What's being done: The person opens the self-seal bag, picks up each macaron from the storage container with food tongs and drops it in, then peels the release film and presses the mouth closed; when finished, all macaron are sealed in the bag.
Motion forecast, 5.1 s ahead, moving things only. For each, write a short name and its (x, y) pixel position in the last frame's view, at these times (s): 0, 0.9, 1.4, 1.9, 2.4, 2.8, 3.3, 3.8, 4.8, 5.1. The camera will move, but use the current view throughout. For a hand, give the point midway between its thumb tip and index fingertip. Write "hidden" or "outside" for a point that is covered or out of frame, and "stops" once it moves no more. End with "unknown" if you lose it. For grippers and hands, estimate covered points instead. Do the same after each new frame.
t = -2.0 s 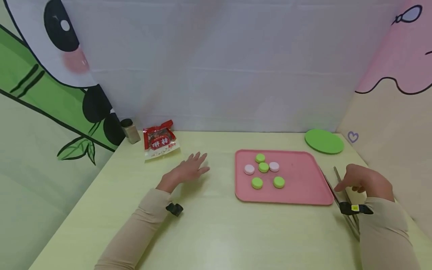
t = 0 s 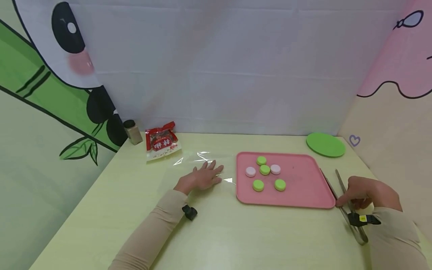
metal food tongs: (348, 207) (350, 198) stops

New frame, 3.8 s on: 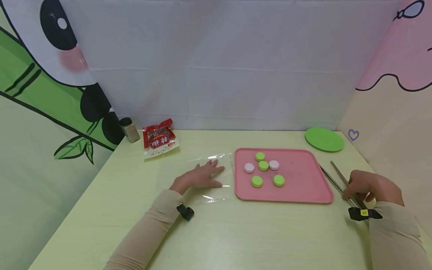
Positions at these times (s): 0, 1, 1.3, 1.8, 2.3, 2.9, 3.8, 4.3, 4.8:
metal food tongs: (349, 193) (349, 194) (349, 193) (349, 193) (349, 193) (350, 192) (352, 182) (336, 181) (322, 181)
left hand: (217, 174) (220, 174) (222, 173) (214, 168) (217, 168) stops

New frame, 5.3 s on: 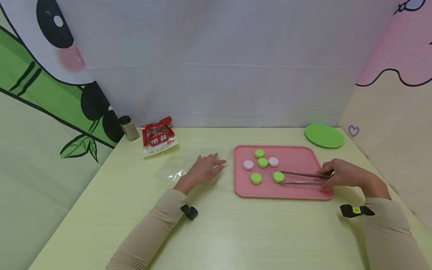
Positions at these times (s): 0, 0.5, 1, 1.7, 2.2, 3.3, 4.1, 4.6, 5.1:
metal food tongs: (320, 179) (317, 177) (291, 171) (259, 168) (258, 170) (248, 171) (241, 170) (236, 169) (236, 168)
green macaron: (278, 177) (276, 174) (254, 162) (228, 162) (224, 166) (216, 166) hidden hidden hidden
right hand: (310, 183) (310, 181) (284, 174) (252, 175) (248, 176) (240, 175) (236, 176) (233, 176) (231, 173)

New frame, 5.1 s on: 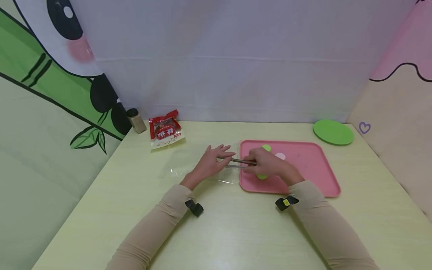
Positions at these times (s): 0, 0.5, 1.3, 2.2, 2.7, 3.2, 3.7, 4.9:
clear plastic self-seal bag: (201, 165) (201, 163) (199, 160) (201, 164) (204, 163) (204, 159) (204, 163) (205, 155)
metal food tongs: (242, 164) (237, 163) (242, 164) (231, 164) (233, 163) (233, 161) (233, 163) (246, 151)
left hand: (228, 155) (227, 155) (222, 152) (228, 152) (232, 153) (232, 154) (230, 152) (228, 146)
right hand: (237, 169) (237, 169) (241, 171) (225, 168) (226, 168) (225, 164) (227, 166) (240, 155)

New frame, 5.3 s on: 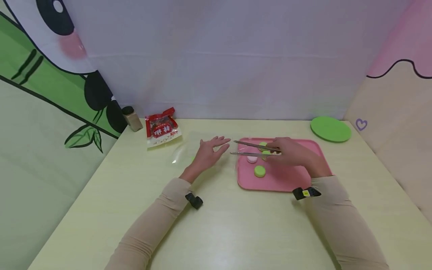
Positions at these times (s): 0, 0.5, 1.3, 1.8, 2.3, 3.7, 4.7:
clear plastic self-seal bag: (201, 150) (207, 150) (207, 150) (206, 150) (206, 152) (208, 159) (212, 159)
metal food tongs: (266, 151) (290, 160) (288, 160) (256, 151) (235, 147) (227, 151) (303, 155)
pale pink macaron: (252, 158) (252, 158) (253, 157) (226, 145) hidden (192, 156) hidden
right hand: (260, 158) (283, 162) (279, 160) (252, 157) (230, 153) (220, 155) (298, 158)

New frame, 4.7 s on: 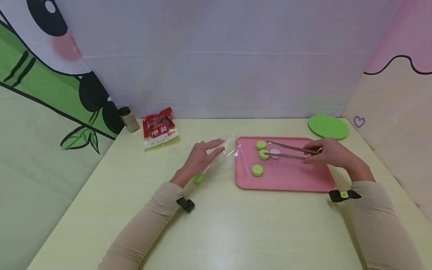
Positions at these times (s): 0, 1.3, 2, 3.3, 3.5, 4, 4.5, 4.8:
metal food tongs: (301, 154) (293, 149) (233, 152) (233, 156) (249, 154) (292, 154) (304, 157) (302, 158)
pale pink macaron: (275, 154) (256, 143) hidden hidden hidden hidden hidden hidden
right hand: (296, 157) (287, 152) (230, 155) (229, 160) (243, 156) (286, 157) (300, 160) (296, 161)

